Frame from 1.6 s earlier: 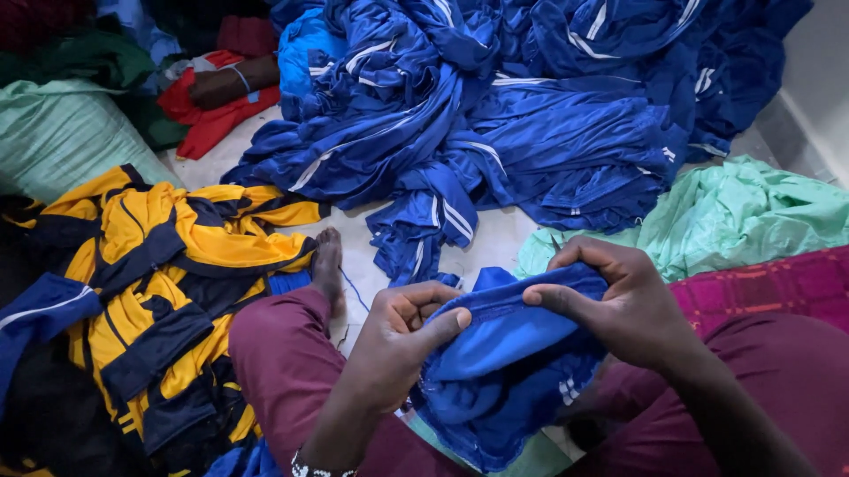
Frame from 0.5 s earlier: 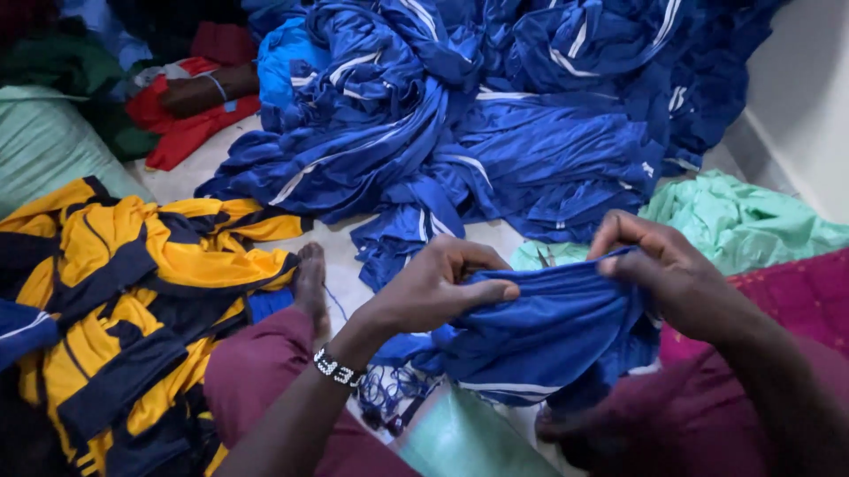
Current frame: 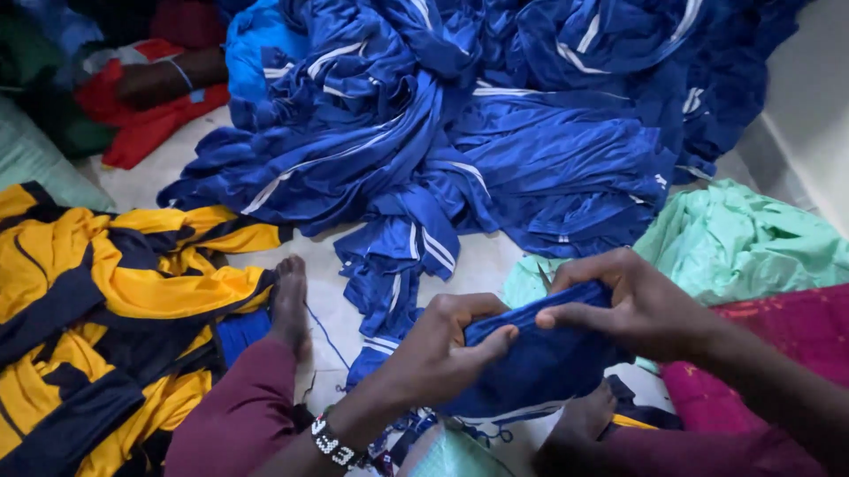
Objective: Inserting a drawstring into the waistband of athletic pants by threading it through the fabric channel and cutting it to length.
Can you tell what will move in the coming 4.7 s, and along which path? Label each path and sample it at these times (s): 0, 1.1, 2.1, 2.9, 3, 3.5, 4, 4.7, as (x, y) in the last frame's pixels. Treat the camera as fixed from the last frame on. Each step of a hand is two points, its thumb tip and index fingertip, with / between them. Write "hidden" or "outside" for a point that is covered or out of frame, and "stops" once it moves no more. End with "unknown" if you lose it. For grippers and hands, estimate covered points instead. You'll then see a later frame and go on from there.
blue athletic pants with white stripes: (533, 358) (509, 321) (518, 339) (518, 346) (515, 346) (503, 345) (495, 345) (478, 331)
left hand: (515, 342)/(515, 348) (472, 289)/(494, 263) (449, 309)/(478, 279) (464, 287)/(478, 284) (458, 286)/(474, 281) (448, 289)/(463, 288) (438, 292)/(455, 290) (427, 292)/(440, 284)
right hand: (549, 327)/(558, 330) (529, 289)/(521, 265) (553, 284)/(559, 266) (541, 281)/(542, 293) (536, 279)/(538, 292) (519, 276)/(527, 293) (509, 277)/(517, 293) (502, 270)/(510, 278)

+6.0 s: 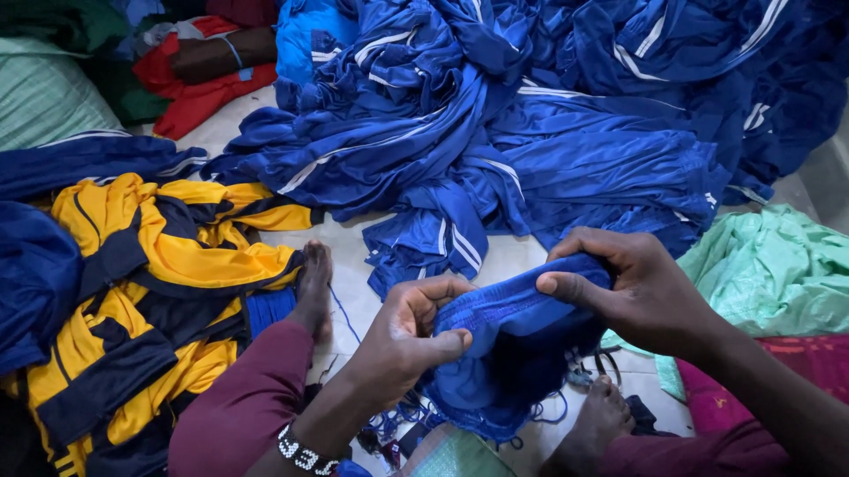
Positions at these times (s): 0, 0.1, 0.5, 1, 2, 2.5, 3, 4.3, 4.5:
blue athletic pants with white stripes: (511, 344) (511, 344) (515, 351) (529, 356) (507, 340) (526, 336) (514, 349) (490, 378) (507, 357)
left hand: (467, 341)/(488, 309) (468, 337)/(488, 308) (478, 318)/(488, 314) (508, 330)/(518, 336) (466, 279)/(465, 260) (465, 303)/(503, 271) (484, 287)/(490, 302) (487, 342)/(500, 303) (472, 329)/(476, 277)
right hand: (544, 289)/(546, 288) (543, 291)/(545, 289) (543, 298)/(547, 302) (556, 266)/(560, 302) (535, 305)/(540, 295) (573, 263)/(580, 251) (562, 276)/(565, 259) (491, 314)/(495, 283) (543, 298)/(528, 287)

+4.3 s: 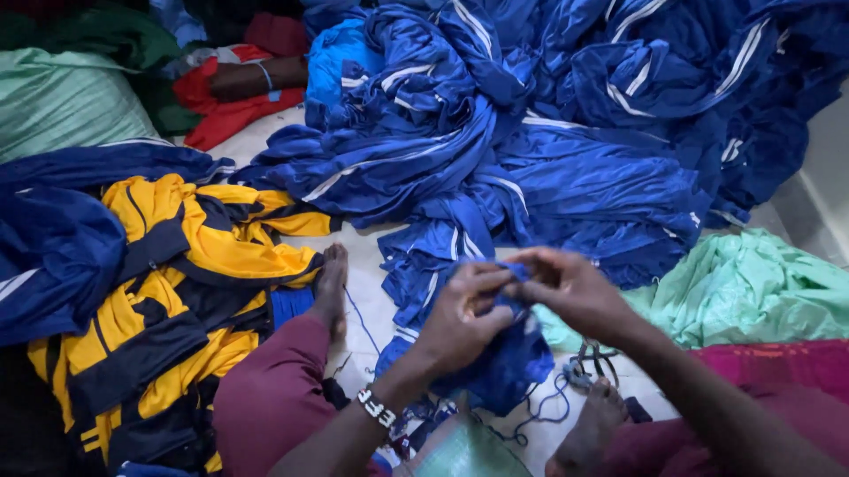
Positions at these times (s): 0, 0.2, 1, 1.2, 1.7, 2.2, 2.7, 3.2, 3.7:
blue athletic pants with white stripes: (504, 347) (517, 335) (527, 381) (518, 384) (483, 318) (503, 360) (553, 350) (500, 345) (513, 348)
left hand: (503, 315)/(514, 283) (489, 305)/(494, 260) (524, 361)/(517, 370) (524, 358)/(509, 371) (495, 283)/(496, 279) (496, 323)/(510, 328) (501, 311)/(513, 321) (500, 308)/(504, 288) (511, 305)/(507, 296)
right hand: (506, 293)/(509, 270) (549, 284)/(536, 276) (547, 360)/(554, 374) (534, 363)/(532, 381) (492, 335)/(493, 299) (531, 349)/(519, 339) (562, 311)/(583, 311) (495, 351)/(502, 295) (535, 334)/(524, 309)

